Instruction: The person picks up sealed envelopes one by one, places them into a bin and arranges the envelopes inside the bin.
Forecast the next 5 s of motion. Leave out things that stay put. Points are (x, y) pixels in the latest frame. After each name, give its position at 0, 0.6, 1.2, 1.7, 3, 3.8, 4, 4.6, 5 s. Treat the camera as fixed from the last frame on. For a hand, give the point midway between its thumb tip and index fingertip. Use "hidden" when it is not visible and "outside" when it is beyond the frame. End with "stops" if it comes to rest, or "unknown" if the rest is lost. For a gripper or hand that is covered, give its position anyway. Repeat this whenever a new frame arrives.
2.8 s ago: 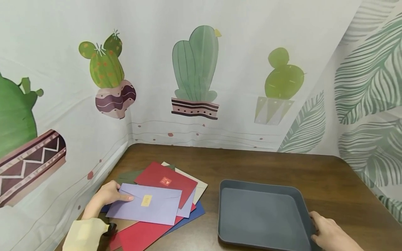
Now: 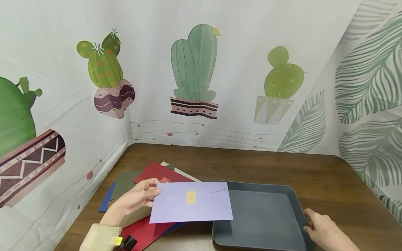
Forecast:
lavender envelope with gold sticker: (192, 202) (206, 205) (218, 206) (222, 208) (237, 210) (247, 212) (249, 212) (253, 213) (254, 216)
left hand: (157, 190) (169, 192) (181, 190) (186, 190) (202, 191) (213, 193) (215, 192) (215, 190) (213, 188)

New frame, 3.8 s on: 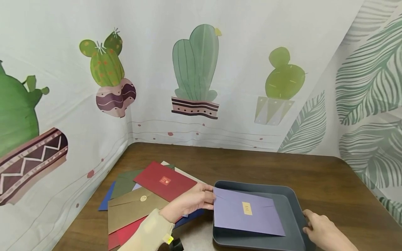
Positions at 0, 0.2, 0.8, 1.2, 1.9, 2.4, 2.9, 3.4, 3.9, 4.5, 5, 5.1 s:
lavender envelope with gold sticker: (247, 211) (249, 212) (253, 213) stops
dark red envelope with heart sticker: (165, 182) (165, 182) (165, 182) (165, 182) (165, 182) (165, 182) (164, 181) (166, 184) (164, 189) (163, 203) (168, 212) (170, 216)
left hand: (213, 192) (215, 191) (215, 190) (213, 188) (175, 178) (153, 171) (146, 176) (145, 176) (148, 177) (147, 184) (146, 191) (147, 190)

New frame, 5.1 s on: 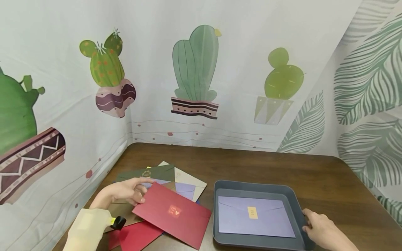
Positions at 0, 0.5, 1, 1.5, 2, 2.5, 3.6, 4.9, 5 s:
dark red envelope with heart sticker: (173, 213) (176, 221) (174, 223) (166, 218) (162, 207) (167, 203) (190, 199) (212, 200) (214, 202)
left hand: (147, 191) (151, 198) (151, 202) (143, 198) (136, 194) (139, 191) (161, 187) (184, 186) (186, 187)

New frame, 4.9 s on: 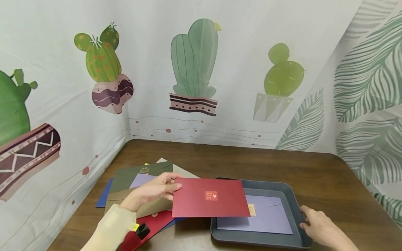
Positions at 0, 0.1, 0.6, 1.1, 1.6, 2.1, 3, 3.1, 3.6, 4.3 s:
dark red envelope with heart sticker: (210, 198) (212, 200) (222, 199) (230, 202) (241, 208) (249, 209) (258, 214) stops
left hand: (183, 184) (184, 184) (194, 183) (202, 184) (210, 188) (216, 190) (214, 186) (210, 186) (177, 183) (132, 187)

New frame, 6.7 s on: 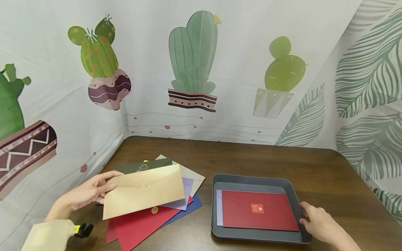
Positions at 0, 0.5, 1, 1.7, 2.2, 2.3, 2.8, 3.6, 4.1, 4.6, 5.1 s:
gold envelope with round seal: (145, 191) (154, 194) (163, 197) (178, 198) (189, 196) (191, 197) (199, 195) (214, 200) (228, 199) (233, 205) (245, 204)
left hand: (118, 181) (127, 182) (136, 182) (149, 182) (160, 183) (162, 183) (167, 179) (184, 182) (198, 183) (200, 186) (212, 185)

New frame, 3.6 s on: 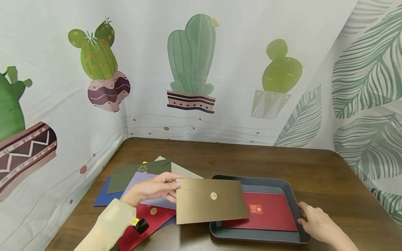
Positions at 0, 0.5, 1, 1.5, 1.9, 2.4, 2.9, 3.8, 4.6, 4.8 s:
gold envelope with round seal: (212, 200) (226, 200) (232, 205) (244, 204) (249, 206) (253, 207) (256, 210) stops
left hand: (183, 183) (197, 183) (199, 186) (211, 185) (216, 187) (217, 189) (203, 180) (153, 174) (141, 178) (140, 179)

